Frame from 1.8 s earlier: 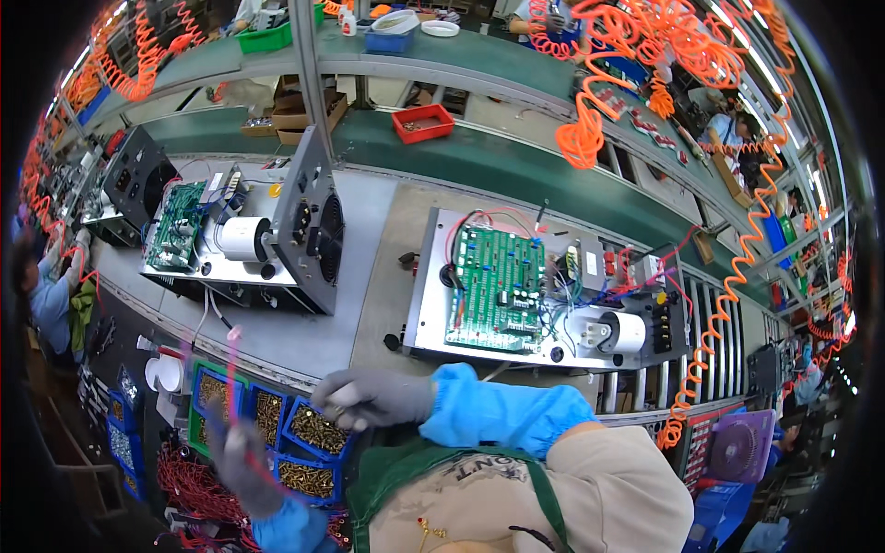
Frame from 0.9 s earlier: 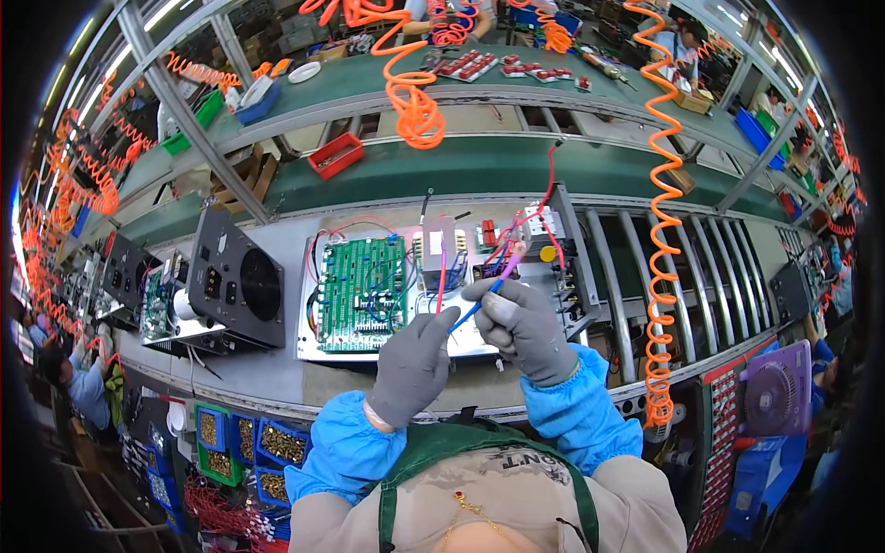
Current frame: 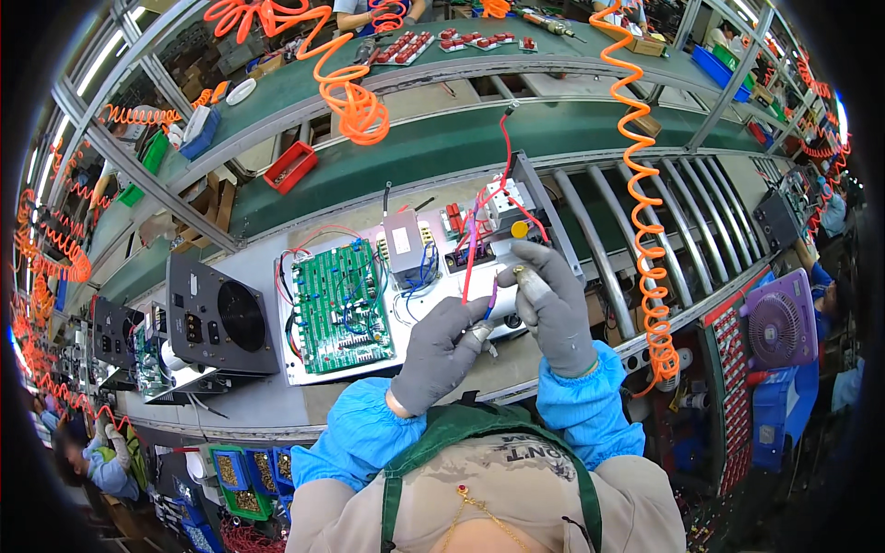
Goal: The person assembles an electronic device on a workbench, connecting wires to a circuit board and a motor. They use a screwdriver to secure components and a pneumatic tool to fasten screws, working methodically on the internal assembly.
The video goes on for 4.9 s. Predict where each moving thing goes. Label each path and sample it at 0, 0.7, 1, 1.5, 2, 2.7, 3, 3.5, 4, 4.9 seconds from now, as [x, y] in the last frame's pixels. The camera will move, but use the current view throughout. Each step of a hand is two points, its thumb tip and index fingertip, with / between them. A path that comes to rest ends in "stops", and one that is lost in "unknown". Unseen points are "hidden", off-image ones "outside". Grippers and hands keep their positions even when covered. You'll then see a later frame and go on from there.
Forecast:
red wire with purple sleeves: [469, 270] [487, 283] [447, 267] [448, 287] [523, 281] [538, 268] [538, 267] [542, 260] [519, 228] [516, 226]
blue wire with purple sleeves: [492, 297] [497, 334] [533, 383] [518, 369] [548, 373] [531, 370] [530, 368] [515, 360] [504, 357] [493, 353]
small brass bolt: [519, 274] [522, 287] [521, 311] [517, 310] [543, 315] [532, 303] [531, 301] [529, 289] [509, 283] hidden
left hand: [483, 329]/[488, 303] [488, 333]/[492, 311] [487, 312]/[484, 278] [467, 266]/[459, 244] [507, 311]/[520, 296] [512, 298]/[523, 288] [509, 293]/[521, 286] [517, 284]/[526, 275] [513, 268]/[501, 258] [512, 263]/[499, 254]
right hand: [531, 273]/[511, 262] [513, 298]/[504, 278] [523, 322]/[517, 298] [520, 321]/[521, 297] [547, 327]/[543, 314] [537, 313]/[535, 301] [536, 314]/[534, 303] [532, 300]/[535, 290] [513, 296]/[517, 289] [517, 287]/[509, 289]

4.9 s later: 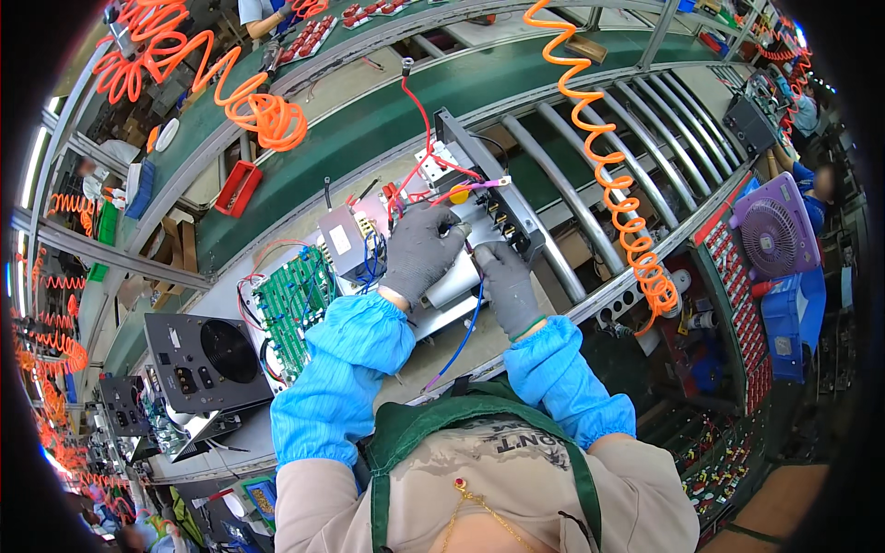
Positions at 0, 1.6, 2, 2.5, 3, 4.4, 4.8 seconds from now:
red wire with purple sleeves: [460, 189] [466, 196] [466, 196] [467, 195] [466, 195] [461, 203] [425, 282]
left hand: [465, 230]/[451, 223] [465, 230]/[458, 226] [465, 230]/[457, 225] [465, 231]/[458, 226] [464, 229]/[456, 225] [457, 233]/[456, 216] [427, 311]/[431, 284]
right hand: [479, 252]/[472, 256] [479, 249]/[479, 251] [480, 246]/[480, 253] [481, 244]/[480, 254] [480, 245]/[479, 254] [490, 256]/[492, 247] [454, 253]/[441, 253]

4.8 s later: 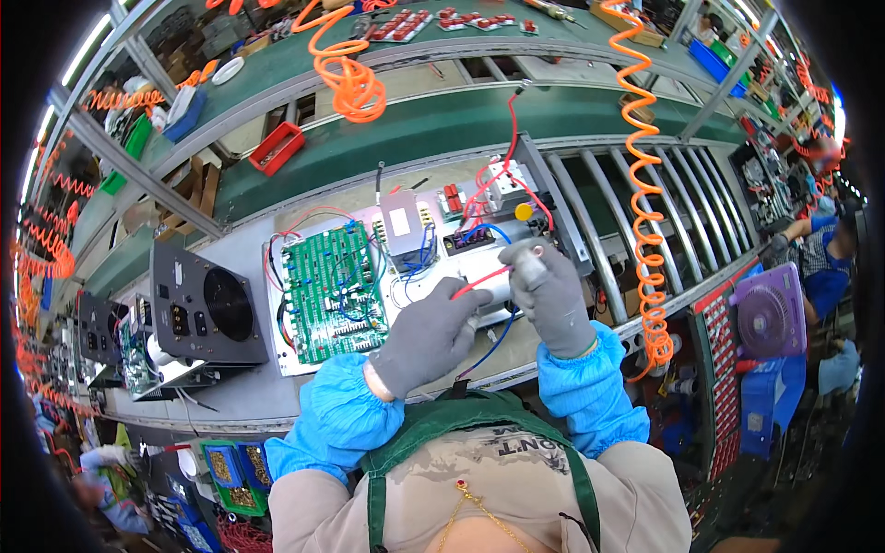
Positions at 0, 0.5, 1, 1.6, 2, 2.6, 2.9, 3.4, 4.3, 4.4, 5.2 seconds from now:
red wire with purple sleeves: [480, 282] [453, 283] [456, 297] [437, 308] [492, 289] [475, 380] [468, 414] [462, 381] [383, 343] [383, 343] [458, 301]
small brass bolt: hidden hidden hidden [449, 296] [499, 265] [434, 295] [431, 279] [418, 265] hidden hidden hidden
left hand: [474, 309]/[485, 285] [444, 294]/[446, 275] [453, 305]/[455, 284] [451, 310]/[445, 288] [495, 290]/[493, 267] [433, 307]/[428, 289] [426, 293]/[421, 276] [418, 279]/[409, 262] [435, 277]/[441, 253] [439, 277]/[443, 253] [464, 306]/[454, 289]
right hand: [515, 262]/[499, 260] [490, 257]/[478, 245] [471, 282]/[462, 240] [459, 295]/[462, 284] [510, 265]/[503, 254] [479, 212]/[464, 201] [464, 240]/[445, 237] [440, 248]/[432, 244] [452, 251]/[451, 258] [455, 251]/[452, 257] [463, 256]/[455, 263]

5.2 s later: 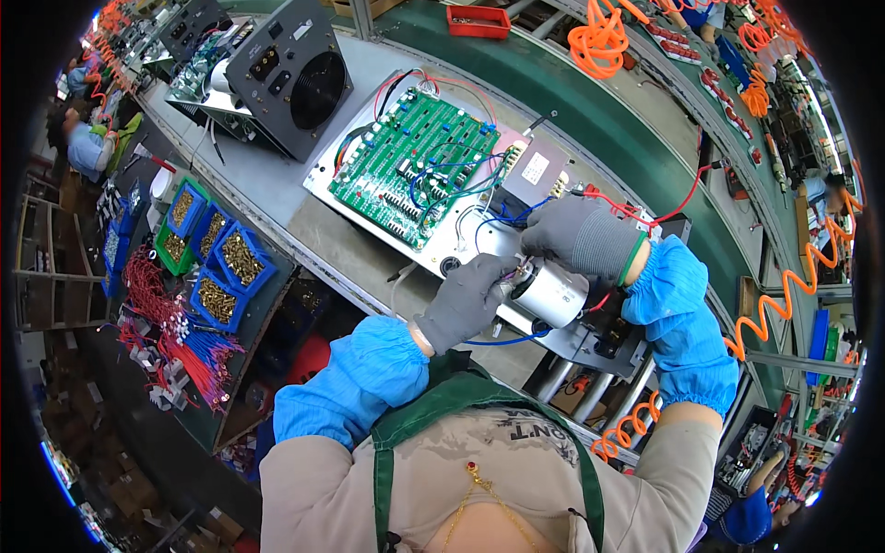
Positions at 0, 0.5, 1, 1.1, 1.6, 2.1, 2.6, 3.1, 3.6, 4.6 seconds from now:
red wire with purple sleeves: [506, 276] hidden hidden hidden [503, 299] [496, 309] [507, 301] [505, 302] [490, 323] [490, 318]
left hand: [505, 286]/[514, 264] [513, 281]/[513, 267] [515, 261]/[511, 265] [517, 260]/[513, 265] [516, 258]/[514, 255] [512, 252]/[516, 249] [514, 262]/[516, 245] [515, 260]/[518, 241] [506, 263]/[509, 242] [502, 258]/[506, 249]
right hand: [549, 249]/[537, 247] [553, 247]/[542, 248] [553, 250]/[540, 247] [553, 249]/[541, 246] [547, 249]/[535, 245] [545, 248]/[533, 244] [546, 247]/[531, 243] [545, 245]/[531, 244] [530, 249]/[524, 243] [529, 248]/[526, 245]

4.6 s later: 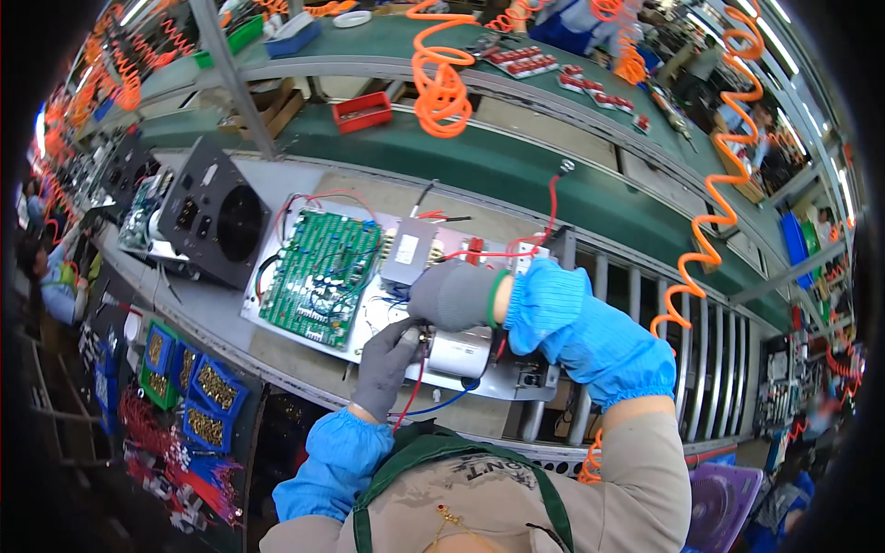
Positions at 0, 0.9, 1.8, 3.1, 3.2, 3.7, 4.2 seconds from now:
red wire with purple sleeves: [415, 387] [459, 329] [397, 409] stops
black pneumatic screwdriver: hidden [451, 37] [166, 275] [304, 331] [304, 329] [296, 321] [303, 310]
left hand: [418, 332]/[422, 321] [437, 353]/[442, 345] [358, 204]/[328, 155] [433, 358]/[429, 345] [433, 358]/[431, 344] [434, 358]/[431, 344] [424, 359]/[414, 335]
right hand: [436, 315]/[435, 314] [472, 77]/[485, 75] [490, 186]/[474, 193] [370, 315]/[364, 285] [366, 313]/[363, 285] [359, 301]/[365, 274] [371, 291]/[375, 265]

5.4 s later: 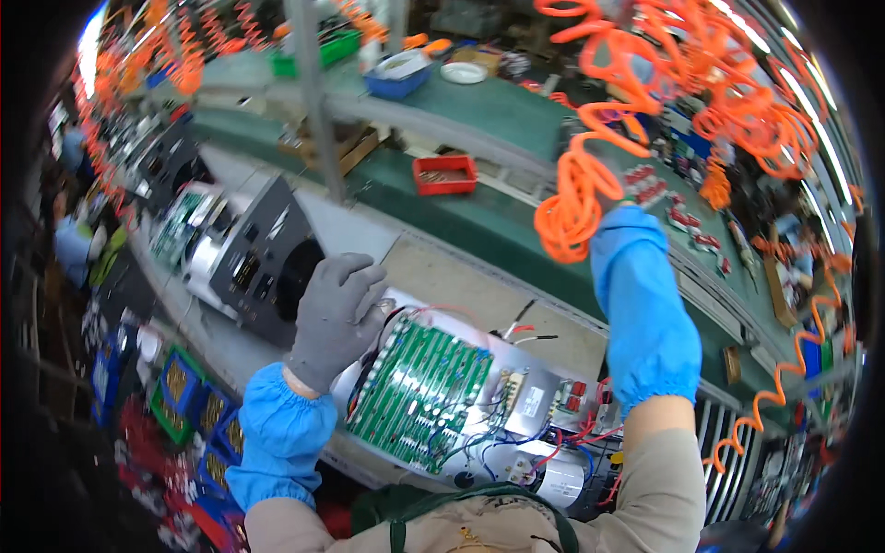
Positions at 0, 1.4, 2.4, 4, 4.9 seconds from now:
black pneumatic screwdriver: [588, 149] hidden [649, 211] stops
open device chassis with green circuit board: [487, 415] [506, 400] [516, 430] stops
left hand: [388, 304]/[388, 273] [217, 481]/[221, 485] [518, 529]/[542, 523] [600, 491]/[569, 465] [610, 496]/[581, 475]
right hand: [585, 161]/[584, 155] [668, 430]/[682, 392] [546, 552]/[545, 535] [532, 524]/[522, 523] [538, 531]/[523, 531]

